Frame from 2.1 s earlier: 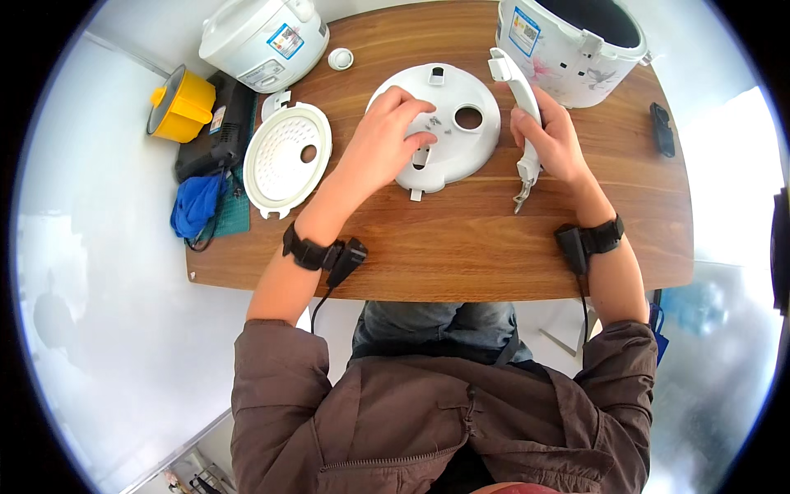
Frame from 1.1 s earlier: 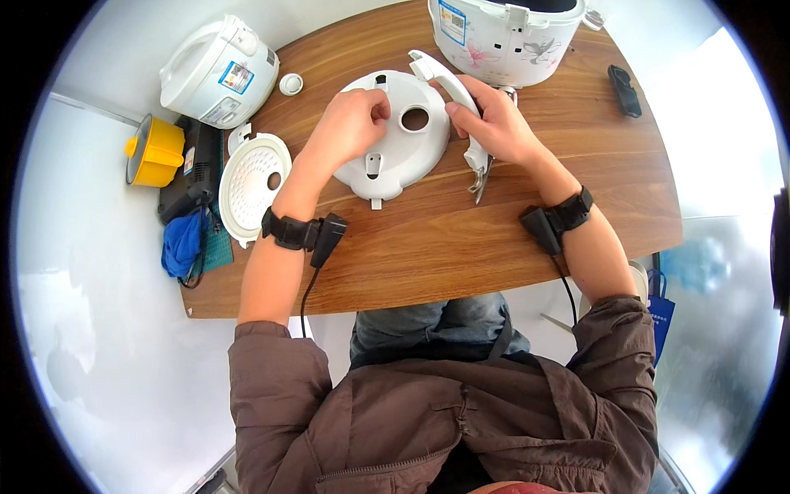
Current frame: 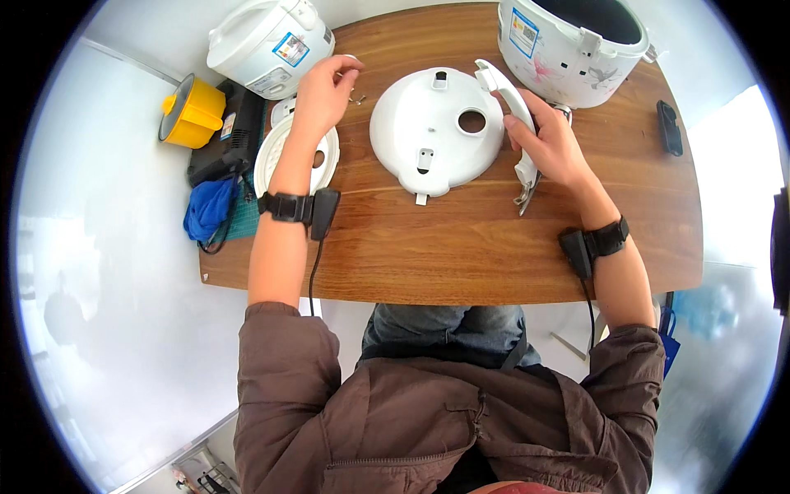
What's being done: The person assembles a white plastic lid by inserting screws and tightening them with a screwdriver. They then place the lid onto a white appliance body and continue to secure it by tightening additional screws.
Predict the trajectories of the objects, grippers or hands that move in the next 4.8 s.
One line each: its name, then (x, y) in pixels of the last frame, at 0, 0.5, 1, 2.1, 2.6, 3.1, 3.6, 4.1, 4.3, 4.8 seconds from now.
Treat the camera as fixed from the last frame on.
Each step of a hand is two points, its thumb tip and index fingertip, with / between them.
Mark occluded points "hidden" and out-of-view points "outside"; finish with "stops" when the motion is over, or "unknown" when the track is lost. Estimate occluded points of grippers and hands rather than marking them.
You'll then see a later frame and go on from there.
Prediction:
white round plastic lid: (437, 131) (437, 131) (437, 131) (441, 128) (437, 136) (427, 133) (406, 121) (414, 119) (406, 123) (406, 123)
white curved lid handle: (516, 109) (519, 110) (514, 110) (509, 117) (509, 112) (523, 116) (482, 128) (471, 128) (454, 128) (443, 111)
left hand: (354, 74)/(359, 66) (433, 122)/(435, 119) (350, 94)/(344, 85) (407, 78)/(380, 59) (391, 119)/(388, 96) (394, 125)/(394, 102) (387, 130)/(389, 99) (387, 139)/(391, 103) (381, 138)/(387, 103) (369, 131)/(377, 100)
right hand: (507, 120)/(496, 97) (510, 123)/(497, 100) (505, 120)/(495, 96) (500, 122)/(499, 109) (502, 119)/(499, 103) (503, 87)/(492, 60) (475, 125)/(454, 105) (476, 129)/(448, 106) (485, 129)/(439, 106) (445, 139)/(487, 58)

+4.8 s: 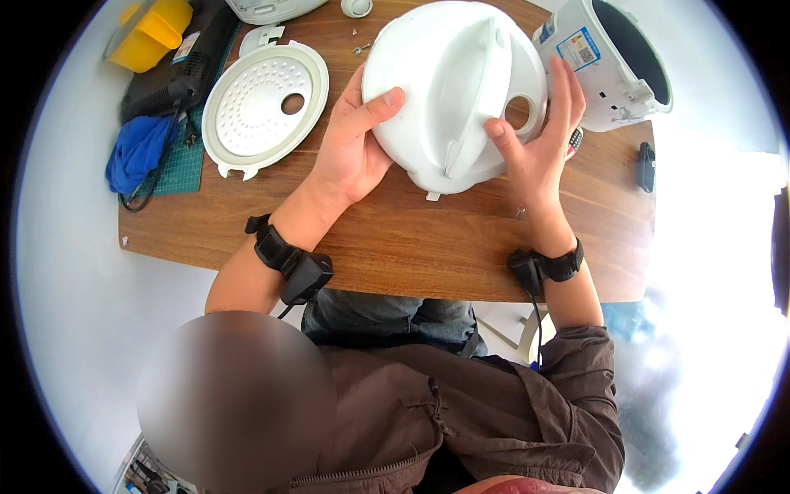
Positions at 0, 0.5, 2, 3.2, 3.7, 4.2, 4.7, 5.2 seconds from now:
white round plastic lid: (453, 96) (460, 84) (501, 100) (464, 111) (470, 112) stops
white curved lid handle: (488, 96) (493, 90) (466, 58) hidden hidden hidden hidden hidden
stars-and-stripes screwdriver: (561, 159) (561, 159) (561, 159) (561, 159) (561, 159) (561, 159) (561, 159) (548, 170)
left hand: (399, 89)/(404, 55) (456, 138)/(385, 46) (429, 105)/(436, 76) (404, 107)/(413, 89) (404, 91)/(404, 77) (339, 51)/(348, 39) (354, 57)/(358, 47) (352, 55)/(360, 51)
right hand: (475, 126)/(550, 63) (489, 109)/(548, 76) (562, 166)/(553, 98) (442, 154)/(451, 104) (449, 151)/(454, 128) (469, 137)/(470, 126) (579, 115)/(560, 106) (561, 130)/(565, 135)

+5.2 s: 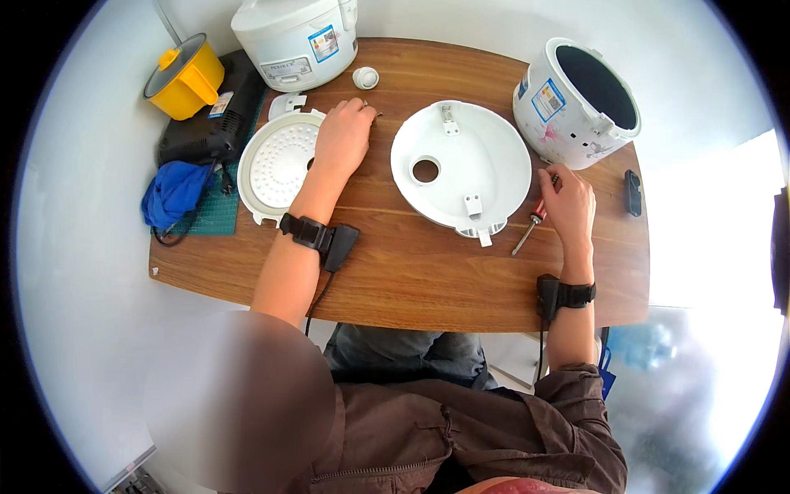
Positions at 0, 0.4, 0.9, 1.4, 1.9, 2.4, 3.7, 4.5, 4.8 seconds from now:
stars-and-stripes screwdriver: (539, 212) (550, 207) (552, 214) (532, 187) (533, 178) (520, 177) (525, 172) (519, 173) (518, 177)
small metal screw: hidden hidden (415, 149) (447, 189) (446, 178) (439, 173) (445, 169) (443, 172) (444, 180)
left hand: (365, 122)/(371, 118) (372, 117)/(372, 114) (407, 146)/(413, 144) (437, 187)/(443, 186) (432, 178)/(441, 173) (429, 174)/(437, 169) (396, 143)/(379, 121) (427, 180)/(421, 156) (422, 178)/(418, 155)
right hand: (545, 174)/(550, 178) (555, 179)/(570, 176) (557, 190)/(567, 170) (577, 189)/(586, 155) (574, 183)/(582, 160) (563, 187)/(576, 163) (571, 174)/(569, 155) (566, 170)/(565, 152) (562, 171)/(568, 152)

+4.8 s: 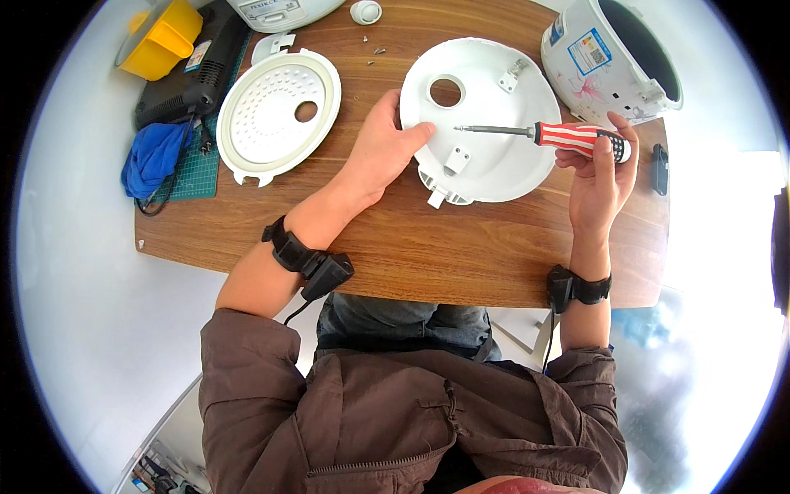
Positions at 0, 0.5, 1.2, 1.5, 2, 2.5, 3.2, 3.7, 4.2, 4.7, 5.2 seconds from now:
stars-and-stripes screwdriver: (552, 135) (551, 146) (544, 155) (540, 160) (531, 172) (528, 164) (450, 138) (491, 144) (481, 165) (485, 166) (502, 151)
small metal screw: (459, 128) (460, 144) (456, 151) (456, 151) (457, 152) (453, 153) (427, 158) (467, 157) (471, 159) (476, 161) (479, 163)
left hand: (434, 126)/(428, 98) (424, 111)/(415, 87) (421, 106)/(410, 83) (420, 106)/(409, 82) (426, 113)/(410, 81) (417, 123)/(411, 79) (424, 123)/(417, 78) (412, 122)/(415, 80) (428, 115)/(419, 88) (425, 115)/(423, 85) (416, 121)/(419, 83)
right hand: (603, 135)/(608, 113) (598, 142)/(612, 117) (584, 153)/(614, 123) (568, 169)/(623, 128) (550, 202)/(618, 155) (536, 185)/(614, 144) (506, 146)/(440, 82) (499, 156)/(475, 72) (486, 177)/(446, 137) (491, 173)/(452, 134) (507, 157)/(521, 126)

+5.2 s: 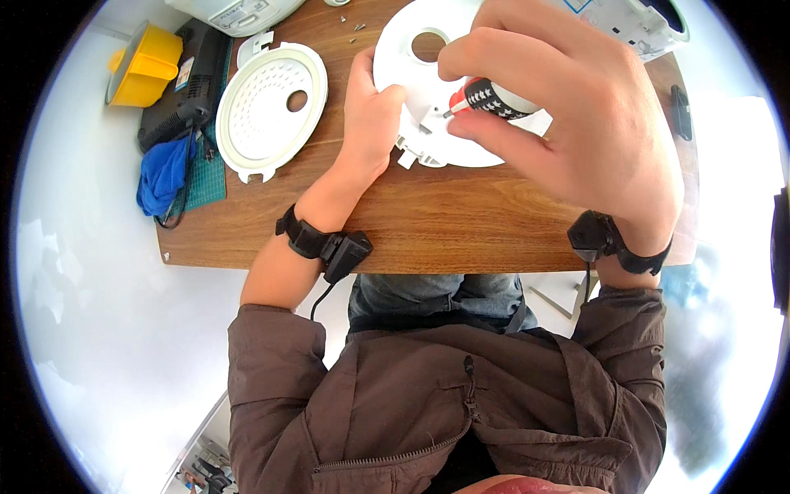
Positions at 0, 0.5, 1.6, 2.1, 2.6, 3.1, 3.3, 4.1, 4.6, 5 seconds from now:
white round plastic lid: (464, 77) (465, 76) (330, 18) (324, 19) (330, 18) (333, 21) (333, 22) (331, 23) stops
stars-and-stripes screwdriver: (469, 99) (492, 81) (413, 55) (401, 50) (407, 54) (408, 48) (395, 48) (402, 51) (403, 45) (399, 43)
small metal screw: (446, 116) (456, 110) (323, 59) stops
left hand: (404, 90)/(401, 51) (411, 81)/(410, 47) (323, 62)/(297, 26) (321, 56)/(288, 30) (323, 61)/(298, 27) (327, 62)/(300, 29) (329, 60)/(301, 29) (330, 61)/(301, 30) (326, 62)/(296, 33) (324, 62)/(293, 33)
right hand: (479, 104)/(482, 66) (516, 99)/(502, 42) (454, 84)/(462, 42) (467, 67)/(420, 52) (439, 73)/(450, 43) (458, 68)/(433, 19) (449, 60)/(407, 21) (439, 62)/(443, 11) (448, 50)/(453, 1) (446, 48)/outside

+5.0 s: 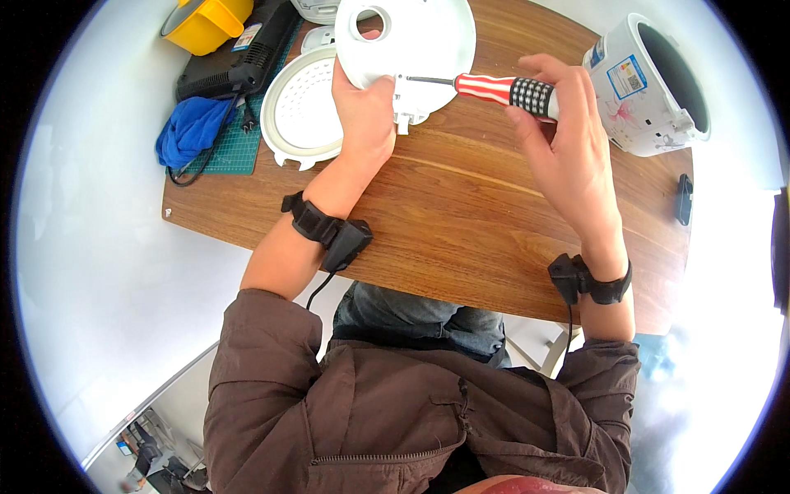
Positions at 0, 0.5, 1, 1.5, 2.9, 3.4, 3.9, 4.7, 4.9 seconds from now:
white round plastic lid: (406, 42) (404, 40) (399, 36) (399, 28) (403, 19) (404, 20) (413, 24) (441, 34) (442, 43)
stars-and-stripes screwdriver: (480, 88) (479, 86) (476, 89) (472, 97) (480, 98) (473, 108) (476, 115) (508, 122) (568, 68)
small metal screw: (407, 78) (406, 76) (400, 71) (398, 63) (396, 58) (396, 58) (401, 64) hidden hidden
left hand: (393, 76)/(374, 38) (393, 75)/(373, 36) (385, 70)/(363, 33) (380, 67)/(363, 26) (373, 65)/(362, 20) (377, 67)/(371, 23) (381, 71)/(376, 20) (402, 83)/(397, 33) (415, 80)/(403, 40)
right hand: (517, 105)/(535, 63) (514, 103)/(529, 71) (501, 113)/(525, 87) (490, 115)/(512, 95) (520, 89)/(499, 94) (492, 115)/(480, 113) (475, 129)/(475, 100) (517, 120)/(512, 136) (551, 81)/(559, 81)

